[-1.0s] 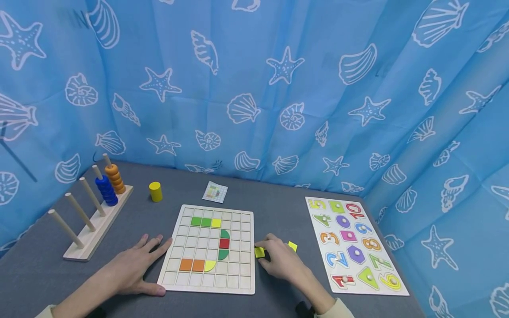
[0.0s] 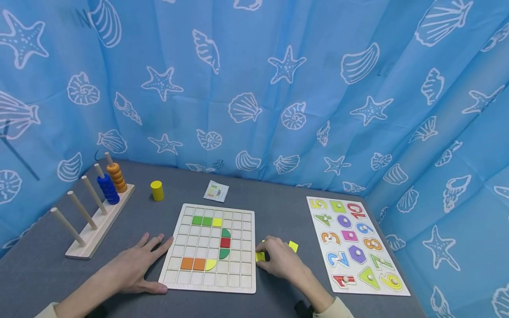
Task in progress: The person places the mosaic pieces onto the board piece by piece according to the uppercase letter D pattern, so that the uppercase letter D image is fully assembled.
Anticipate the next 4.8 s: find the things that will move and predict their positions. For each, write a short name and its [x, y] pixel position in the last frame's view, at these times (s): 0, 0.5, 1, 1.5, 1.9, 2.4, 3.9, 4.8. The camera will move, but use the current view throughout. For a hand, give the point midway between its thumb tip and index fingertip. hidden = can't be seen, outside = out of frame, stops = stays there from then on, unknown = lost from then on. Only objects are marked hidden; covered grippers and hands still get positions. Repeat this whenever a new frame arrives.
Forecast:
yellow square tile: [260, 256] [260, 256] [260, 256] [262, 255] [257, 253] [244, 252] [189, 250] [189, 250]
right hand: [260, 260] [260, 259] [261, 258] [264, 257] [258, 256] [245, 254] [190, 253] [196, 248]

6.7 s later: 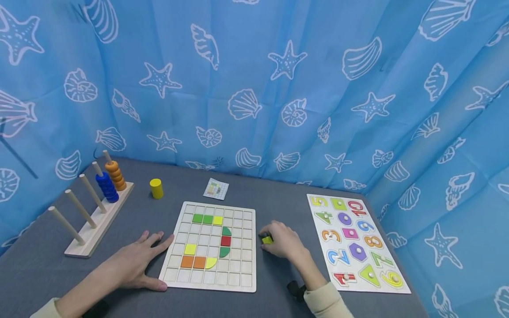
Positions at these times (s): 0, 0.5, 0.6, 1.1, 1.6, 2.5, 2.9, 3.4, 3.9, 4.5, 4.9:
yellow square tile: [267, 239] [267, 241] [267, 240] [267, 241] [266, 242] [263, 246] [257, 240] [231, 237] [204, 240] [194, 238] [194, 238]
right hand: [265, 241] [267, 244] [267, 244] [266, 245] [265, 245] [268, 251] [259, 244] [232, 239] [207, 242] [196, 241] [195, 240]

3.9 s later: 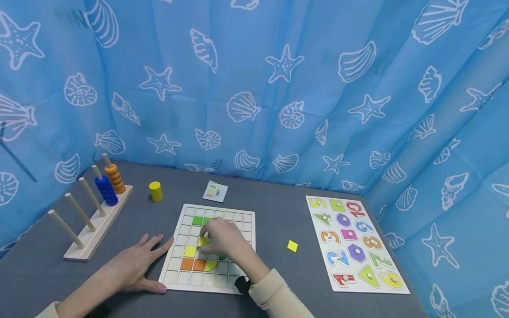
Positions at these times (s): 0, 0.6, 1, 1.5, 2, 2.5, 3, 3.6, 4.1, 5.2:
yellow square tile: [204, 241] [193, 240] stops
right hand: [206, 244] [196, 243] [195, 242] [195, 242] [208, 241] [229, 240] [256, 240] [280, 246] [287, 248] [294, 248]

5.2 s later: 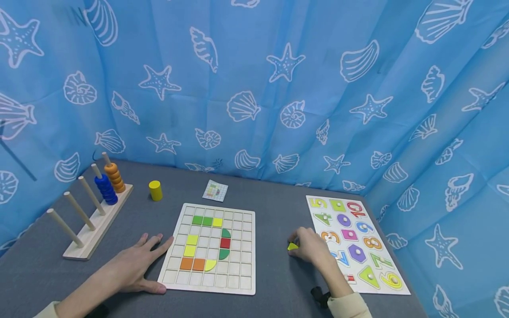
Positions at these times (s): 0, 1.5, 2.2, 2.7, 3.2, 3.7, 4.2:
yellow square tile: [293, 247] [270, 242] [231, 233] [203, 237] [197, 232] stops
right hand: [294, 248] [271, 243] [232, 235] [205, 239] [204, 233] stops

